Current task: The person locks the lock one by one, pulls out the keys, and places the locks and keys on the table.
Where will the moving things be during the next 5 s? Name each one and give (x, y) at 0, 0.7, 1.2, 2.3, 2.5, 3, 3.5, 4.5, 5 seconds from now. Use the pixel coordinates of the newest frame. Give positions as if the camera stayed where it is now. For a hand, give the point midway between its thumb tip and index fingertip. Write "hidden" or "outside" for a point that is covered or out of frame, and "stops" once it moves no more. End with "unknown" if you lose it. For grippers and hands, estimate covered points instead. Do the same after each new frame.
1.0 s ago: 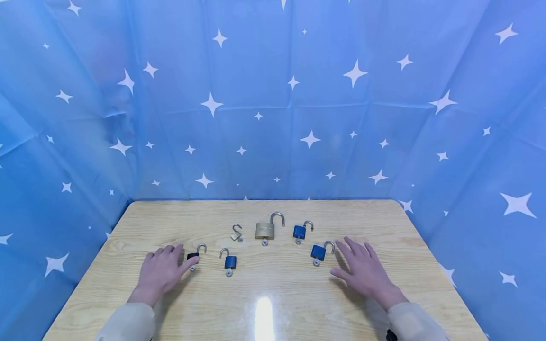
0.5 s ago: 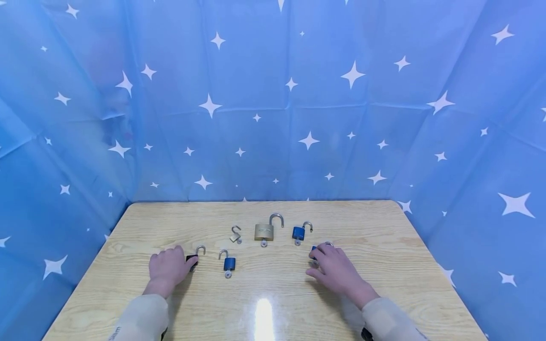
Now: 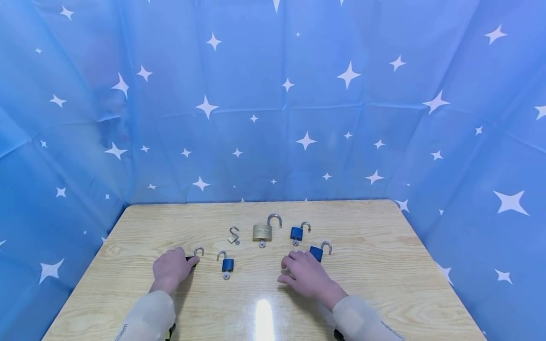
black padlock: (191, 260) (197, 259) (211, 256) (270, 271) (273, 273) (278, 271) stops
small silver key: hidden hidden (207, 267) (267, 282) (271, 284) (278, 283) stops
left hand: (196, 264) (202, 261) (216, 256) (276, 269) (279, 271) (287, 270) stops
right hand: (288, 274) (281, 279) (278, 277) (283, 258) (283, 259) (284, 257) (283, 256) (284, 264) (284, 260)

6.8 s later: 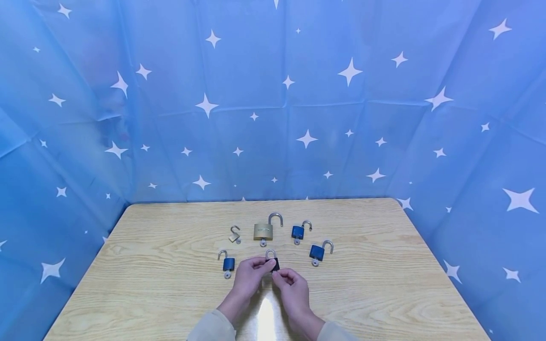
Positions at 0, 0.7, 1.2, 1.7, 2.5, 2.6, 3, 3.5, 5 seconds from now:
black padlock: (273, 264) (271, 265) (271, 267) (266, 263) (254, 269) (253, 270) (251, 271) (250, 273) (247, 273)
small silver key: (275, 274) (273, 275) (272, 276) (269, 278) (256, 298) (254, 299) (251, 299) (250, 300) (245, 297)
left hand: (281, 262) (279, 263) (278, 264) (273, 261) (260, 269) (259, 270) (258, 271) (253, 272) (228, 260)
right hand: (280, 274) (278, 278) (278, 280) (274, 289) (263, 308) (262, 309) (258, 308) (257, 307) (256, 301)

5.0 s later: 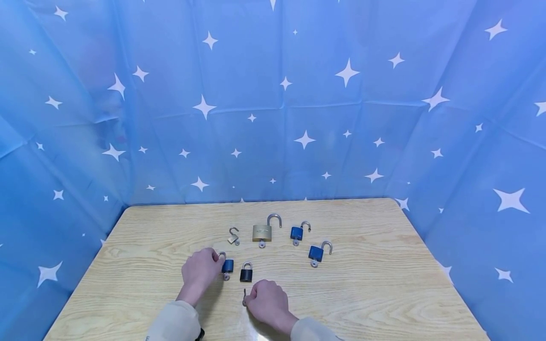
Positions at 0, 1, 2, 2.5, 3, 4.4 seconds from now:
blue padlock: (228, 265) (229, 265) (228, 262) (246, 257) (271, 262) (276, 266)
small silver key: (226, 277) hidden (226, 274) (244, 268) (269, 275) hidden
left hand: (227, 262) (233, 268) (235, 265) (253, 256) (278, 261) (284, 269)
right hand: (255, 303) (282, 278) (292, 274) (293, 265) (289, 250) (280, 251)

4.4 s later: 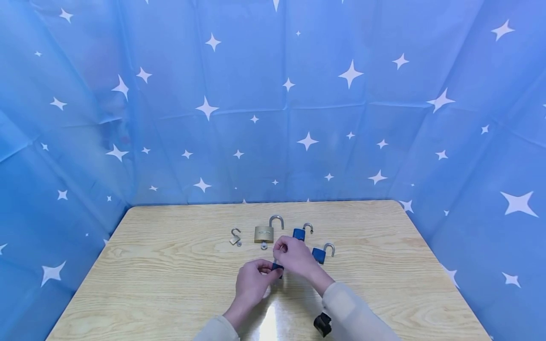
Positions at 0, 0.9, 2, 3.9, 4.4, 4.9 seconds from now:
blue padlock: (277, 269) (276, 270) (276, 272) (275, 273) (270, 265) (269, 262)
small silver key: hidden (276, 282) (276, 285) (274, 286) (271, 277) (269, 273)
left hand: (286, 271) (283, 269) (287, 273) (286, 275) (279, 266) (277, 263)
right hand: (282, 253) (281, 253) (282, 257) (283, 262) (286, 268) (275, 276)

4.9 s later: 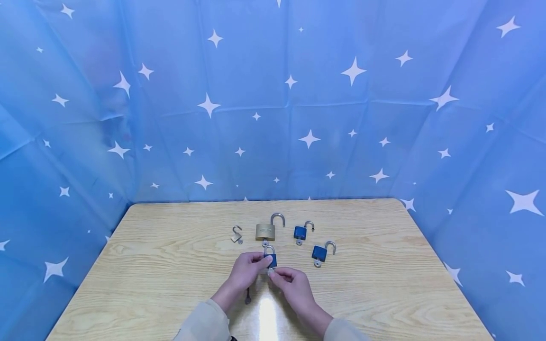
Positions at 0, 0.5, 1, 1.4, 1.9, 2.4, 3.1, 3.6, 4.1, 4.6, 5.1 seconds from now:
blue padlock: (270, 260) (272, 260) (273, 262) (272, 264) (272, 265) (271, 264) (267, 259) (265, 267) (268, 272) stops
small silver key: (270, 271) (271, 272) (272, 274) (272, 276) (272, 276) (271, 276) (269, 282) (275, 282) (278, 280) (277, 282) (274, 290)
left hand: (278, 260) (280, 260) (281, 262) (280, 264) (279, 265) (279, 264) (275, 261) (274, 272) (275, 274) (275, 275) (272, 267)
right hand: (277, 273) (277, 271) (278, 273) (278, 276) (278, 279) (278, 278) (275, 288) (282, 288) (286, 287) (285, 288) (282, 294)

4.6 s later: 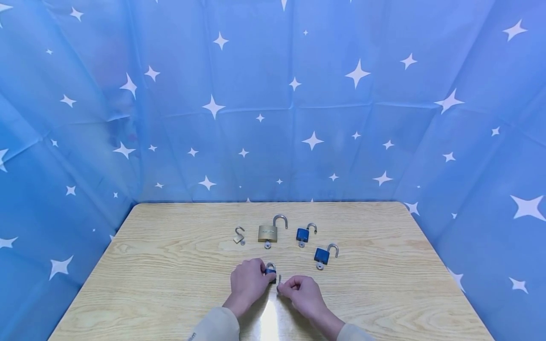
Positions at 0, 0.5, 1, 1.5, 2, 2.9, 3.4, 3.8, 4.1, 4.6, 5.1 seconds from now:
small silver key: (279, 283) (276, 291) (268, 298) stops
left hand: (277, 277) (274, 269) (255, 264) (253, 264) (251, 264) (250, 262) (241, 249) (244, 243) (246, 241) (242, 244) (241, 245)
right hand: (287, 290) (284, 295) (276, 301) (278, 300) (278, 300) (282, 297) (293, 280) (297, 277) (300, 274) stops

